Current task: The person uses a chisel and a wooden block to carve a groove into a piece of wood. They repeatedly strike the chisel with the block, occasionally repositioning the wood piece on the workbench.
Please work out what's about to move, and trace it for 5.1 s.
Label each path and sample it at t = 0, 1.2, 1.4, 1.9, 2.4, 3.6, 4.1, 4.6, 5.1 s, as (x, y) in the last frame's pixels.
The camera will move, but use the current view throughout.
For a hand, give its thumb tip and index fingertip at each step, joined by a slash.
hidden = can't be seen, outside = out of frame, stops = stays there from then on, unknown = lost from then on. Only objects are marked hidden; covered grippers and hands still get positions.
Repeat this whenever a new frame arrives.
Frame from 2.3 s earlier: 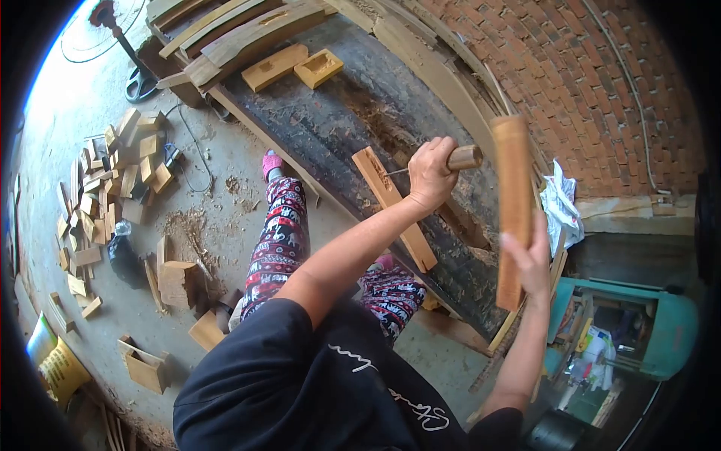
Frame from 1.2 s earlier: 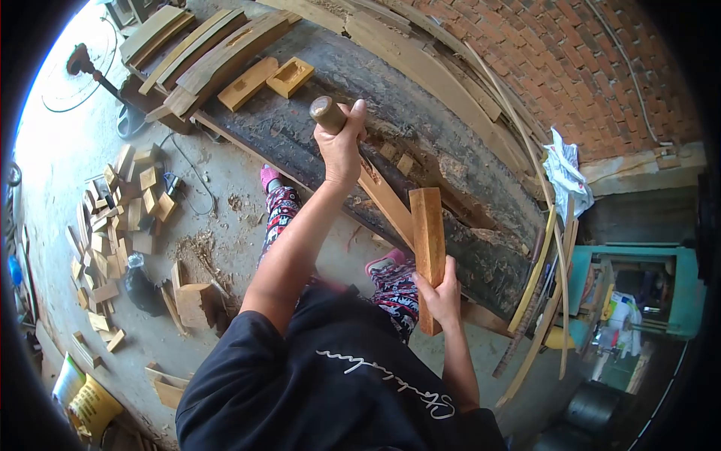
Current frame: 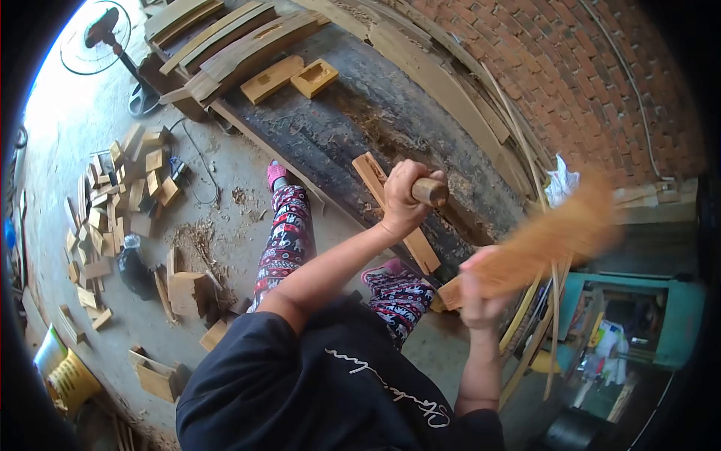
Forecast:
wooden-handled chisel: (415, 187) (365, 179) (417, 204) (436, 198) (433, 190) (431, 182) (371, 159) (424, 190) (430, 186)
long wooden striking block: (530, 250) (438, 268) (449, 277) (485, 280) (537, 267) (522, 259) (465, 268) (498, 273) (508, 257)
left hand: (443, 179)/(426, 176) (401, 173)/(384, 175) (445, 207)/(432, 203) (447, 202)/(446, 190) (442, 195)/(442, 181) (442, 184)/(440, 172) (400, 145)/(385, 158) (453, 184)/(434, 184) (444, 188)/(438, 177)
right hand: (454, 267)/(487, 234) (421, 285)/(447, 274) (428, 293)/(453, 284) (464, 296)/(484, 286) (504, 289)/(539, 271) (480, 275)/(484, 258) (445, 291)/(465, 273) (471, 300)/(498, 270) (481, 288)/(504, 259)

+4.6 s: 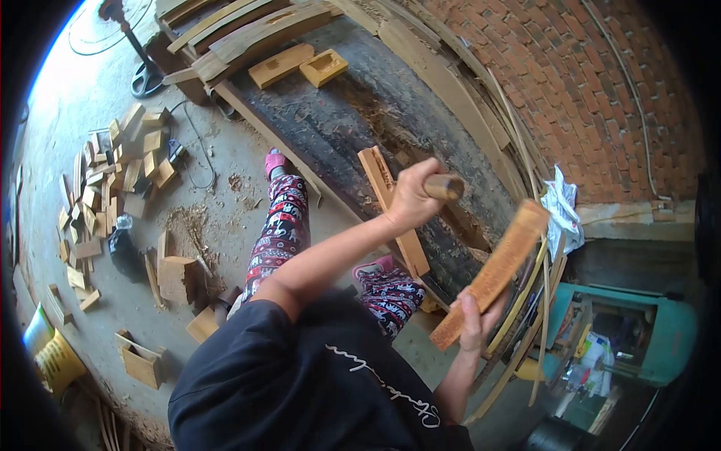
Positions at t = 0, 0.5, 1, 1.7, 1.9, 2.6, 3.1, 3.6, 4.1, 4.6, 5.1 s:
wooden-handled chisel: (428, 186) (434, 183) (440, 177) (391, 145) (379, 132) (390, 134) (408, 139) (417, 141) (410, 150) (375, 160) (368, 156)
long wooden striking block: (496, 274) (507, 258) (539, 272) (429, 261) (424, 265) (444, 275) (449, 274) (459, 270) (513, 177) (458, 174) (430, 160)
left hand: (457, 182)/(438, 181) (447, 186)/(443, 175) (453, 179)/(447, 168) (422, 141)/(410, 145) (399, 127)/(393, 125) (401, 132)/(397, 124) (428, 138)/(408, 130) (440, 140)/(423, 130) (428, 154)/(419, 130) (399, 164)/(381, 138) (357, 153)/(368, 143)
right hand: (468, 300)/(495, 272) (479, 288)/(503, 261) (493, 276)/(497, 258) (419, 279)/(436, 269) (410, 284)/(430, 275) (427, 295)/(445, 285) (431, 295)/(449, 284) (443, 290)/(463, 277) (497, 238)/(528, 211) (455, 231)/(480, 196) (443, 234)/(474, 192)

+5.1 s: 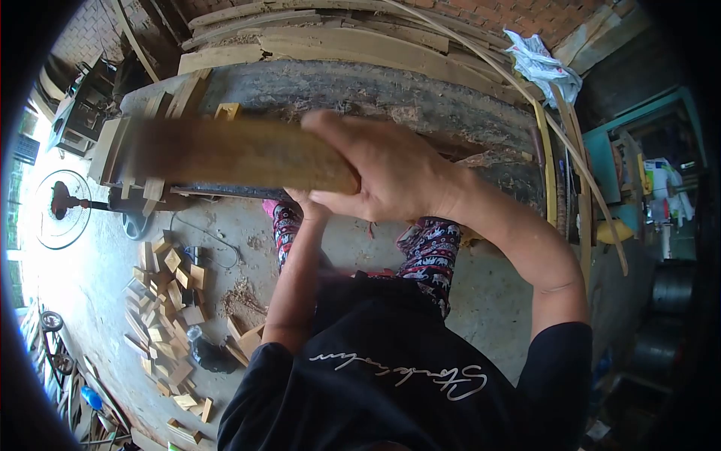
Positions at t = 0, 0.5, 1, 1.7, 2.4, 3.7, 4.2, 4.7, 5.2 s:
wooden-handled chisel: (281, 164) (276, 165) (281, 165) (289, 167) (283, 194) (317, 159) (293, 128) (382, 154) (367, 155)
long wooden striking block: (254, 154) (305, 148) (291, 160) (363, 153) (365, 147) (364, 144) (363, 143) (445, 184) (485, 180)
grooved wooden workpiece: (366, 191) (366, 191) (366, 191) (357, 176) (349, 172) (351, 173) (340, 164) (342, 175) (342, 175)
left hand: (282, 165)/(289, 149) (309, 149)/(289, 142) (300, 152)/(301, 148) (308, 144)/(294, 153) (284, 181)/(275, 187) (326, 160)/(333, 145) (310, 124)/(304, 108) (391, 157)/(392, 141) (385, 156)/(377, 141)
right hand: (329, 191)/(319, 138) (355, 188)/(351, 143) (339, 189)/(332, 141) (371, 189)/(389, 162) (373, 180)/(390, 158) (374, 179)/(391, 156) (374, 178)/(391, 157) (434, 203)/(448, 185) (468, 216)/(485, 188)

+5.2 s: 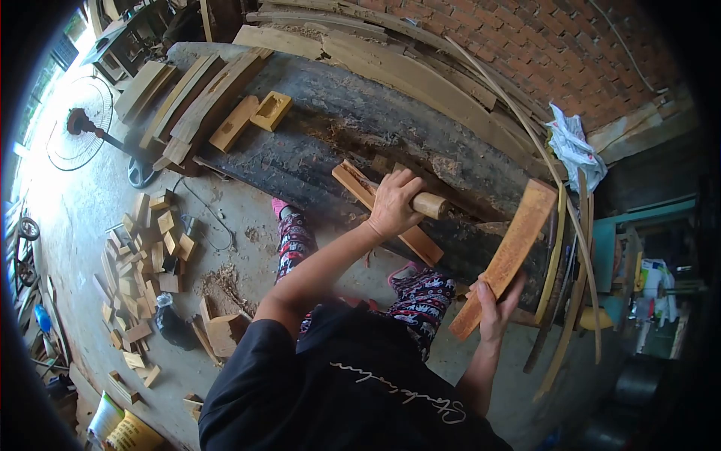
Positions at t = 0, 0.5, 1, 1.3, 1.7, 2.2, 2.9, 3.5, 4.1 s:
wooden-handled chisel: (408, 198) (403, 199) (402, 202) (401, 198) (413, 215) (409, 221) (399, 209) (403, 214) (398, 200)
long wooden striking block: (508, 257) (482, 252) (503, 257) (519, 291) (510, 274) (497, 297) (487, 271) (463, 269) (520, 263)
left hand: (423, 205)/(421, 189) (422, 205)/(414, 194) (419, 209)/(415, 197) (422, 204)/(414, 193) (436, 212)/(422, 211) (423, 226)/(419, 218) (409, 217)/(407, 206) (414, 223)/(417, 208) (424, 197)/(408, 195)
right hand: (484, 285)/(505, 263) (454, 282)/(486, 251) (468, 287)/(504, 255) (456, 292)/(479, 264) (456, 296)/(498, 264) (440, 300)/(461, 278) (439, 287)/(465, 264) (441, 292)/(464, 268) (480, 296)/(534, 255)

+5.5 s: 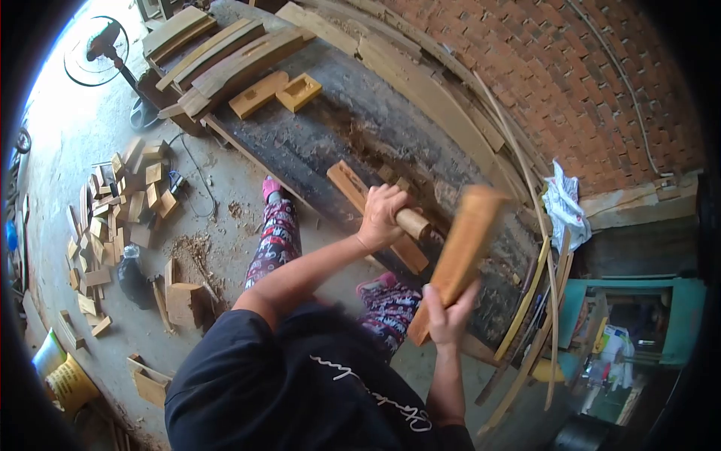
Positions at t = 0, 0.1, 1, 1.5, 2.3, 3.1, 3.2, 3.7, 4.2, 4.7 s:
wooden-handled chisel: (394, 212) (394, 213) (397, 190) (406, 215) (406, 209) (395, 227) (395, 227) (400, 228) (410, 234) (408, 231)
long wooden striking block: (455, 264) (492, 274) (413, 284) (419, 292) (489, 282) (489, 320) (432, 274) (428, 289) (410, 303) (433, 294)
left hand: (419, 215)/(405, 210) (419, 217)/(405, 212) (422, 183)/(408, 179) (439, 218)/(419, 211) (423, 215)/(415, 203) (417, 233)/(406, 224) (414, 231)/(404, 223) (425, 231)/(411, 224) (445, 240)/(424, 231) (440, 236)/(420, 228)
right hand: (429, 288)/(462, 265) (444, 295)/(483, 273) (395, 300)/(422, 287) (401, 301)/(424, 291) (442, 307)/(476, 288) (428, 315)/(458, 289) (409, 304)/(437, 284) (409, 300)/(430, 287) (397, 301)/(416, 291) (419, 303)/(438, 294)

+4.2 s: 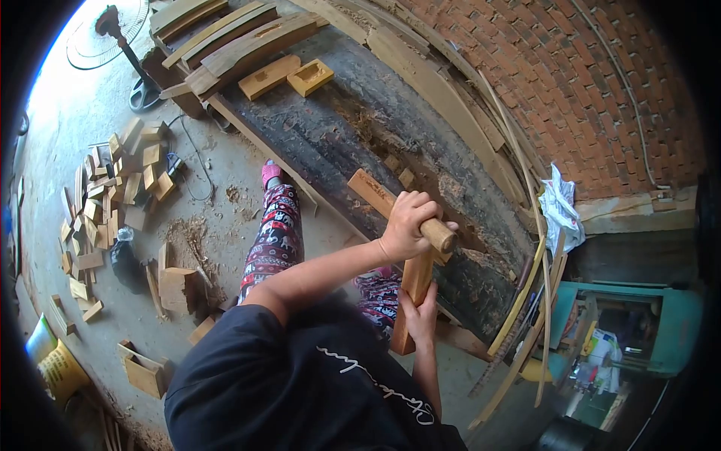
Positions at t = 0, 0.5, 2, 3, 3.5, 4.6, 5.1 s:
wooden-handled chisel: (420, 223) (417, 220) (405, 226) (390, 173) (382, 147) (403, 221) (406, 202)
long wooden striking block: (413, 293) (437, 284) (440, 275) (418, 274) (417, 272) (436, 267) (444, 275)
left hand: (454, 231)/(434, 220) (448, 227)/(429, 218) (427, 230)/(415, 224) (423, 166)/(404, 170) (411, 141)/(395, 145) (417, 232)/(417, 220) (432, 208)/(418, 200)
right hand: (401, 290)/(419, 281) (423, 292)/(442, 285) (422, 304)/(444, 289) (404, 291)/(431, 278) (405, 290)/(431, 278) (415, 292)/(441, 273) (419, 295)/(446, 278)

